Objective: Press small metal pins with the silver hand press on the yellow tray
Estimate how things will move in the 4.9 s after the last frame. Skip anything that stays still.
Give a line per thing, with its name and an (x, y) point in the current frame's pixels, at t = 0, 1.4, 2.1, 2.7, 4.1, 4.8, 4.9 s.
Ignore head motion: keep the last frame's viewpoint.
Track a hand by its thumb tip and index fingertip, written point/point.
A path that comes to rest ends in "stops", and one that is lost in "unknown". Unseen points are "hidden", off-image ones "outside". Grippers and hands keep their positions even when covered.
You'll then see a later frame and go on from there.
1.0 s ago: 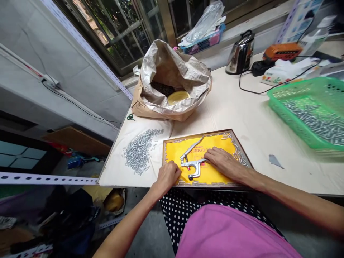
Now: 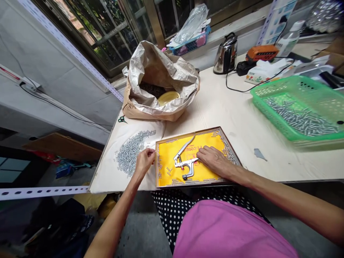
left hand: (155, 154)/(156, 155) (183, 171)/(181, 174) (185, 170)/(183, 176) (182, 168)/(180, 172) (144, 152)/(147, 151) (156, 157)/(157, 158) (172, 163)/(173, 163)
right hand: (199, 157)/(200, 160) (200, 159)/(199, 161) (199, 166)/(195, 152) (198, 162)/(198, 150) (201, 158)/(200, 160) (208, 161)/(203, 161) (207, 160)/(204, 161)

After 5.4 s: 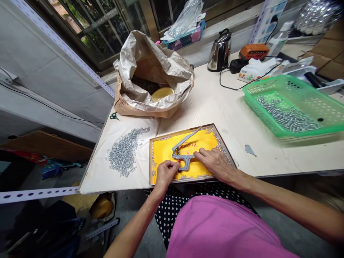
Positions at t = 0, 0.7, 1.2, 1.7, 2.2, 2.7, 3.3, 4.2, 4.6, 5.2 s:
right hand: (200, 157)/(197, 158) (195, 161)/(191, 145) (195, 161)/(191, 141) (194, 162)/(192, 153) (199, 161)/(197, 165) (201, 161)/(197, 164) (200, 161)/(195, 163) stops

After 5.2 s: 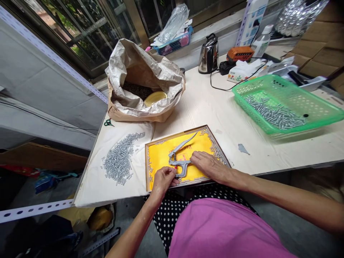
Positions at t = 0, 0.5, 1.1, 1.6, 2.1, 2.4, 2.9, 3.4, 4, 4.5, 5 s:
silver hand press: (181, 161) (181, 161) (183, 161) (181, 153) (176, 150) (174, 146) (200, 136) (202, 138) (197, 140) (196, 145) (196, 146)
yellow tray: (185, 158) (185, 158) (185, 158) (185, 158) (185, 158) (185, 158) (186, 159) (185, 154) (181, 156) (178, 157) (176, 157)
left hand: (178, 169)/(176, 173) (177, 169)/(177, 173) (187, 167)/(183, 149) (181, 156)/(181, 153) (189, 162)/(190, 160) (186, 173)/(187, 175) (148, 158)/(143, 154) (139, 151)/(139, 148) (137, 150)/(136, 146) (135, 153)/(134, 149) (133, 147)/(132, 142)
right hand: (194, 163)/(192, 166) (192, 167)/(185, 146) (186, 162)/(179, 148) (189, 151)/(187, 152) (189, 144)/(188, 143) (189, 134)/(189, 137) (214, 133)/(214, 135) (219, 139)/(219, 140) (217, 140)/(218, 143) stops

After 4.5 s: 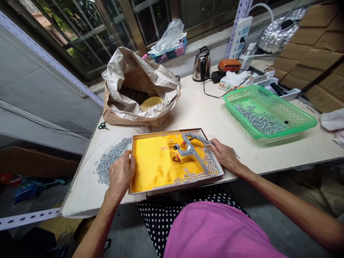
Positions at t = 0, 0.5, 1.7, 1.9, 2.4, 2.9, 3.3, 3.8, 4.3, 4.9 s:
silver hand press: (191, 149) (191, 151) (189, 152) (189, 152) (190, 150) (190, 149) (189, 150) (177, 153) (169, 172) (168, 170)
left hand: (131, 158)/(130, 154) (129, 152)/(128, 147) (129, 159)/(128, 154) (127, 150)/(126, 147) (139, 164)/(138, 160) (184, 170)/(183, 177) (195, 157)/(195, 159) (155, 159)/(153, 158) (122, 162)/(126, 161) (132, 152)/(136, 155)
right hand: (209, 145)/(210, 147) (209, 146)/(209, 147) (208, 146)/(206, 147) (208, 146)/(206, 147) (208, 145)/(206, 148) (208, 146)/(207, 148) (208, 146)/(207, 148) (194, 139)/(192, 141) (170, 154)/(174, 154) (176, 175)/(176, 171)

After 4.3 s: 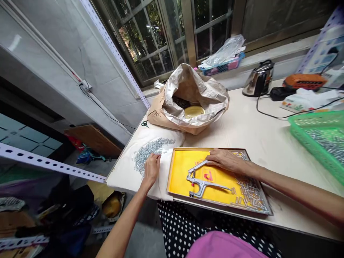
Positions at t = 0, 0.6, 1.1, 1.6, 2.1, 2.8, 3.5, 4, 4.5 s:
silver hand press: (200, 181) (202, 176) (207, 173) (208, 169) (208, 170) (209, 171) (212, 170) (215, 170) (215, 170)
left hand: (159, 156)/(161, 156) (167, 150)/(168, 153) (163, 149)/(165, 149) (199, 178)/(194, 181) (199, 180)/(193, 185) (200, 184)/(194, 189) (197, 183)/(193, 190) (209, 180)/(209, 162) (209, 175)/(207, 174)
right hand: (206, 164)/(209, 165) (209, 187)/(208, 184) (212, 179)/(210, 183) (214, 177)/(211, 180) (213, 178)/(210, 180) (211, 180)/(210, 179) (210, 180)/(207, 161) (217, 183)/(210, 162) (215, 172)/(215, 174)

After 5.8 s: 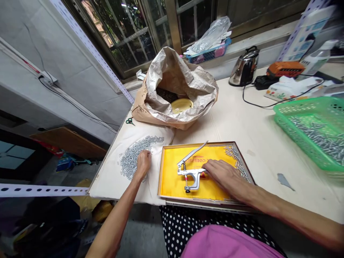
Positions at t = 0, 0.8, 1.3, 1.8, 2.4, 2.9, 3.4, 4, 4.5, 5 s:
silver hand press: (192, 171) (196, 172) (196, 172) (188, 168) (190, 166) (196, 162) (194, 171) (195, 171) stops
left hand: (148, 156)/(151, 155) (192, 171)/(187, 169) (156, 172)/(149, 169) (181, 171)/(178, 172) (180, 172)/(179, 173) (173, 176)/(174, 177) (187, 175)/(185, 178) (191, 177)/(184, 183) (192, 180)/(185, 184) (192, 181)/(186, 186)
right hand: (206, 170)/(205, 175) (184, 166)/(185, 171) (160, 154)/(159, 153) (203, 167)/(198, 162) (195, 167)/(196, 168) (204, 163)/(202, 165) (201, 174)/(200, 173) (202, 174)/(200, 174) (202, 174)/(199, 174) (203, 176)/(196, 155)

